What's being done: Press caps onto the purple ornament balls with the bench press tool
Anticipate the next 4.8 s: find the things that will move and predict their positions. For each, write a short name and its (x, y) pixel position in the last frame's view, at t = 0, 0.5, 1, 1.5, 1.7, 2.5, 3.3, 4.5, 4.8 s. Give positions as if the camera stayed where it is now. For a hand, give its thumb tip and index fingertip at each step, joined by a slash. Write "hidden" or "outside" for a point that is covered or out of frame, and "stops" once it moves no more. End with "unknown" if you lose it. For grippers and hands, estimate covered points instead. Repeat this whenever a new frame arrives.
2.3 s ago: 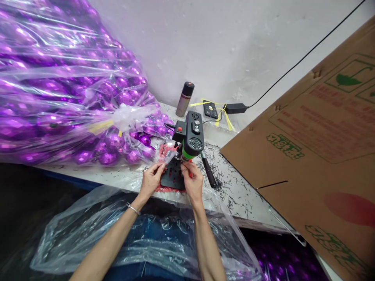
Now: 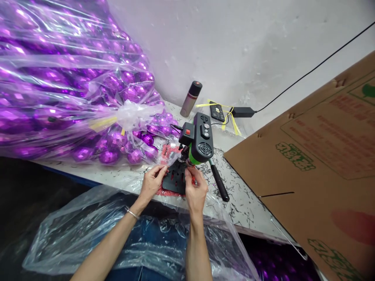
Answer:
left hand: (168, 168)/(169, 168) (167, 168)/(169, 168) (167, 168)/(170, 169) (168, 168)/(170, 169) (168, 168)/(170, 169) (183, 168)/(186, 168) stops

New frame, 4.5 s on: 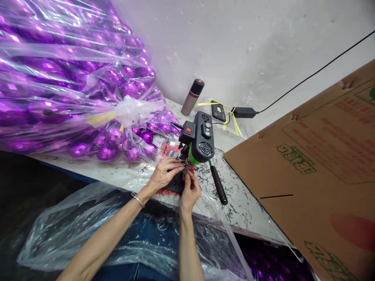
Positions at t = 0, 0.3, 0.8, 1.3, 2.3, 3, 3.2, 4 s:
left hand: (183, 167)/(185, 168) (183, 166)/(185, 168) (184, 165)/(186, 167) (184, 163)/(186, 167) (186, 165)/(187, 166) (174, 164)/(176, 166) (171, 163)/(173, 166) (171, 164)/(173, 167)

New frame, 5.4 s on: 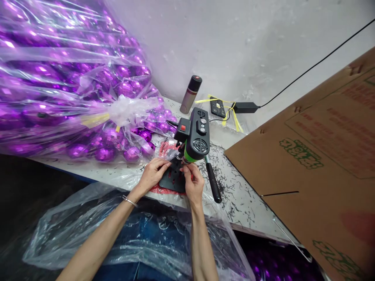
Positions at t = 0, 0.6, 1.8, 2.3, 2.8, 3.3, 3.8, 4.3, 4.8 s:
small grey metal bit: (184, 165) (184, 165) (183, 164) (183, 163) (176, 163) (183, 163) stops
left hand: (170, 163)/(171, 166) (170, 164)/(171, 166) (170, 164)/(171, 166) (170, 164)/(171, 166) (171, 164)/(174, 158) (181, 165)/(185, 166) stops
right hand: (185, 167)/(181, 166) (185, 169)/(180, 165) (185, 165)/(180, 166) (185, 164)/(181, 167) (176, 163)/(172, 167) (190, 167)/(187, 165) (184, 169)/(181, 167) (184, 169)/(180, 166) (185, 166)/(181, 162)

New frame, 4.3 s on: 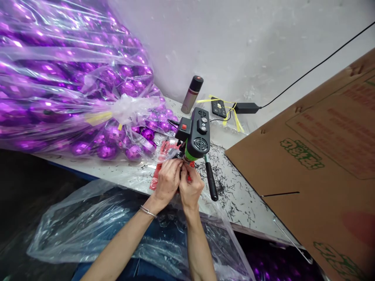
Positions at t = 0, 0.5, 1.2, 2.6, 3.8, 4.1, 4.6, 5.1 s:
left hand: (179, 165)/(184, 164) (180, 163)/(185, 164) (180, 163)/(184, 164) (178, 168)/(185, 166) (170, 162)/(176, 160) stops

